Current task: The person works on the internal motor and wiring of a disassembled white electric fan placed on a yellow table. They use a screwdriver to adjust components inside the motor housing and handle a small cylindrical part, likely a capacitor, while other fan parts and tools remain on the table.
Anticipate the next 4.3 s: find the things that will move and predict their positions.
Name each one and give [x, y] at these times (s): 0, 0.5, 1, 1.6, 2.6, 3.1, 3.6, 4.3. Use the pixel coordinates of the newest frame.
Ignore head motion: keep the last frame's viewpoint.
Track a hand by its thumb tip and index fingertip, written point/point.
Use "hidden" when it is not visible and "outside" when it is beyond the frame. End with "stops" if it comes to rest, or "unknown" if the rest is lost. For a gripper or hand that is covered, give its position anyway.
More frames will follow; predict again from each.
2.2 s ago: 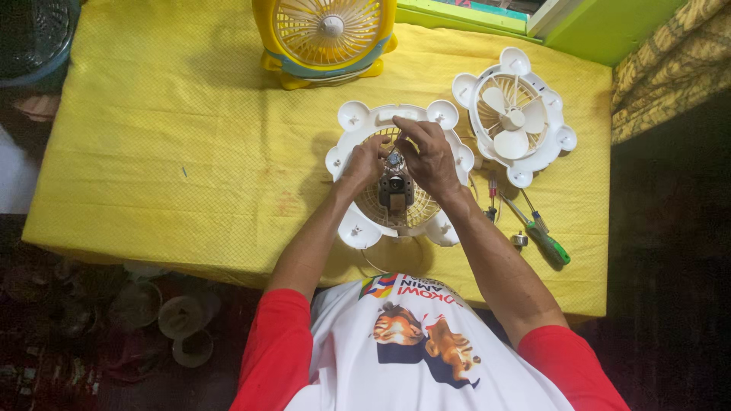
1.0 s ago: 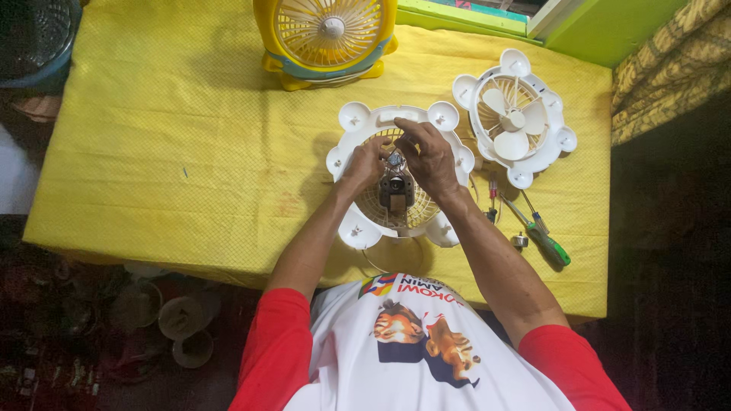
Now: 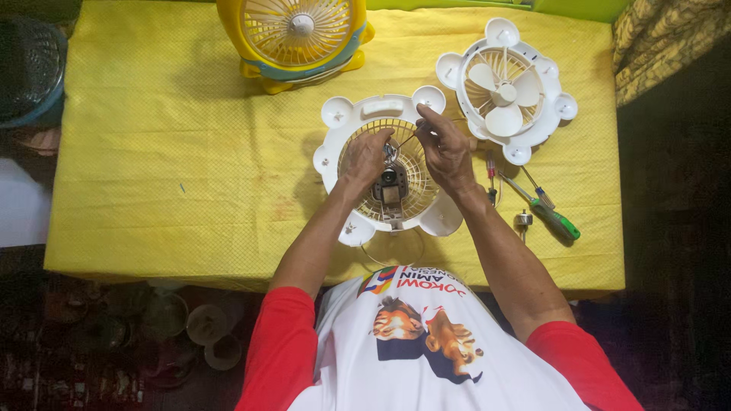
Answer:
small screwdriver with red and blue handle: [416, 132] [414, 131] [404, 133] [398, 135] [400, 135] [397, 135] stops
left hand: [377, 152]/[391, 131] [379, 154]/[394, 133] [381, 159]/[394, 135] [382, 157]/[393, 139] [383, 158]/[393, 137] [380, 156]/[393, 138] [378, 153]/[394, 138] [391, 142]/[396, 128]
right hand: [418, 132]/[420, 108] [414, 135]/[416, 109] [405, 134]/[405, 108] [395, 134]/[397, 110] [399, 130]/[401, 110] [398, 131]/[397, 112] [399, 127]/[395, 102] [397, 130]/[395, 113]

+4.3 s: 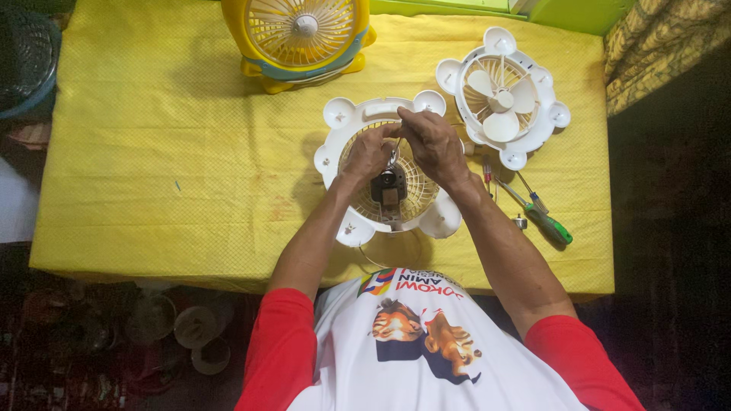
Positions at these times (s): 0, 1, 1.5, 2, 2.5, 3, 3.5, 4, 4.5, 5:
small screwdriver with red and blue handle: [400, 135] [529, 156] [551, 202] [538, 225] [526, 231] [526, 231] [526, 231] hidden hidden hidden
large green-handled screwdriver: [544, 219] [544, 219] [544, 219] [544, 219] [532, 211] [532, 215] [603, 206] [495, 137] [432, 109] [429, 109]
left hand: [395, 143]/[400, 129] [464, 159]/[470, 141] [498, 201]/[505, 183] [485, 204]/[490, 179] [490, 209]/[495, 188] [499, 214]/[506, 197] [554, 214]/[572, 191] [468, 157]/[473, 131] [423, 134]/[426, 110] [422, 133]/[422, 109]
right hand: [402, 130]/[401, 113] [537, 160]/[546, 147] [547, 214]/[554, 208] [513, 230]/[520, 225] [535, 229]/[546, 217] [542, 235]/[548, 221] [604, 217]/[644, 199] [491, 151]/[522, 116] [428, 117]/[442, 87] [427, 116]/[438, 85]

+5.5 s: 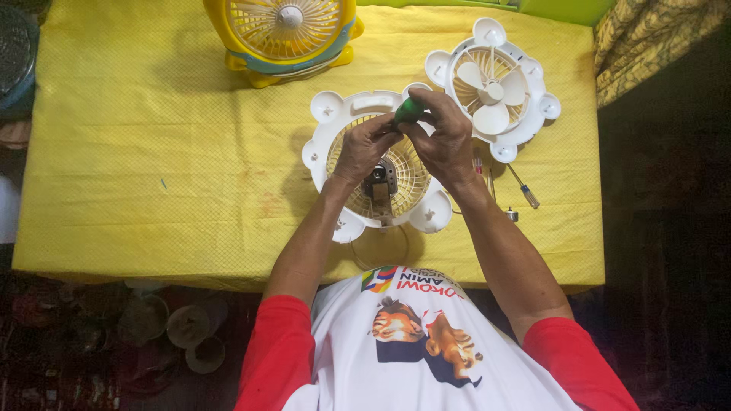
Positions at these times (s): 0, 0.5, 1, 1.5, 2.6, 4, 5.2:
right hand: [402, 121]/[411, 91] [402, 123]/[411, 91] [401, 122]/[409, 90] [401, 121]/[410, 90] [406, 118]/[408, 90] [407, 121]/[396, 95] [404, 118]/[404, 94]

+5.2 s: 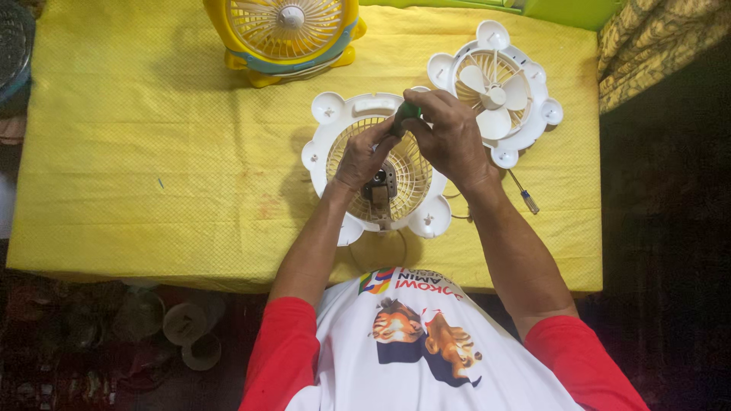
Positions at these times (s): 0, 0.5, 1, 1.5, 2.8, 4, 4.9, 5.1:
large green-handled screwdriver: [404, 116] [412, 113] [405, 102] [389, 113] [385, 115] [382, 120] [426, 112] [428, 113]
left hand: [396, 141]/[396, 113] [395, 137]/[399, 120] [380, 130]/[385, 110] [382, 142]/[378, 114] [382, 142]/[379, 119] [379, 143]/[377, 118] [373, 151]/[378, 119] [380, 159]/[378, 131]
right hand: [406, 118]/[407, 94] [400, 120]/[427, 110] [397, 109]/[409, 83] [382, 122]/[392, 95] [382, 125]/[388, 92] [380, 130]/[378, 94] [417, 116]/[432, 90] [418, 121]/[433, 91]

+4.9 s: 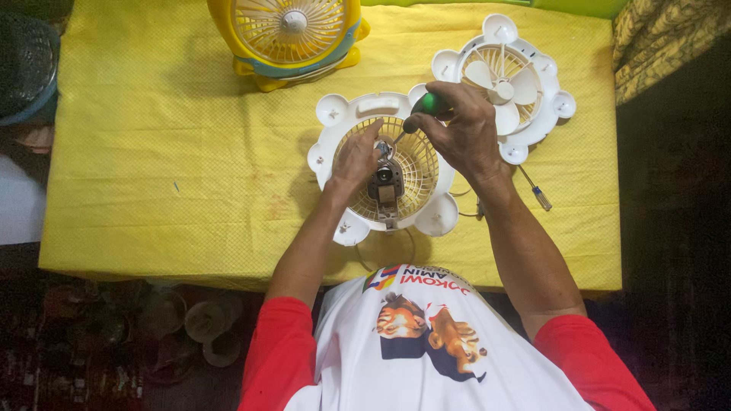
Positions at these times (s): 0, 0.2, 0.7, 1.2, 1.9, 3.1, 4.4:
large green-handled screwdriver: [423, 110] [424, 111] [424, 114] [419, 114] [419, 114] [393, 118] [390, 117]
right hand: [413, 114]/[428, 88] [414, 120]/[429, 89] [415, 122]/[426, 94] [411, 124]/[420, 94] [412, 122]/[421, 94] [389, 130]/[391, 97] [389, 127]/[386, 93]

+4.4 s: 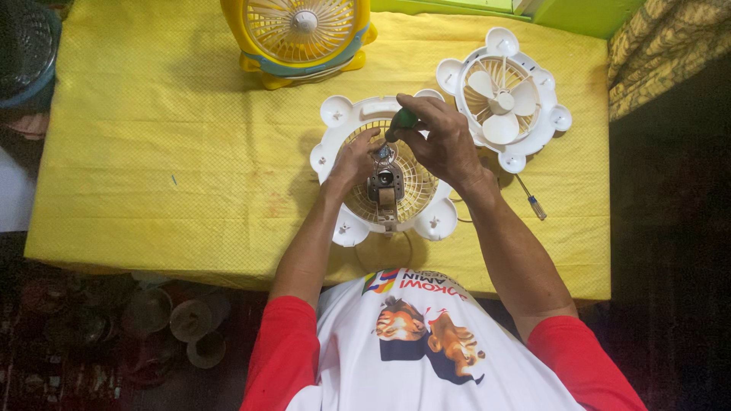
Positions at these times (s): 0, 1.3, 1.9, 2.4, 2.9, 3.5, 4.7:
left hand: [372, 160]/[379, 129] [365, 157]/[381, 127] [368, 134]/[376, 126] [373, 149]/[385, 126] [365, 156]/[384, 126] [365, 160]/[385, 126] [364, 165]/[382, 127]
right hand: [397, 131]/[397, 98] [390, 130]/[385, 91] [393, 125]/[393, 92] [381, 133]/[391, 91] [384, 135]/[385, 87] [386, 126]/[380, 93] [387, 123]/[382, 95]

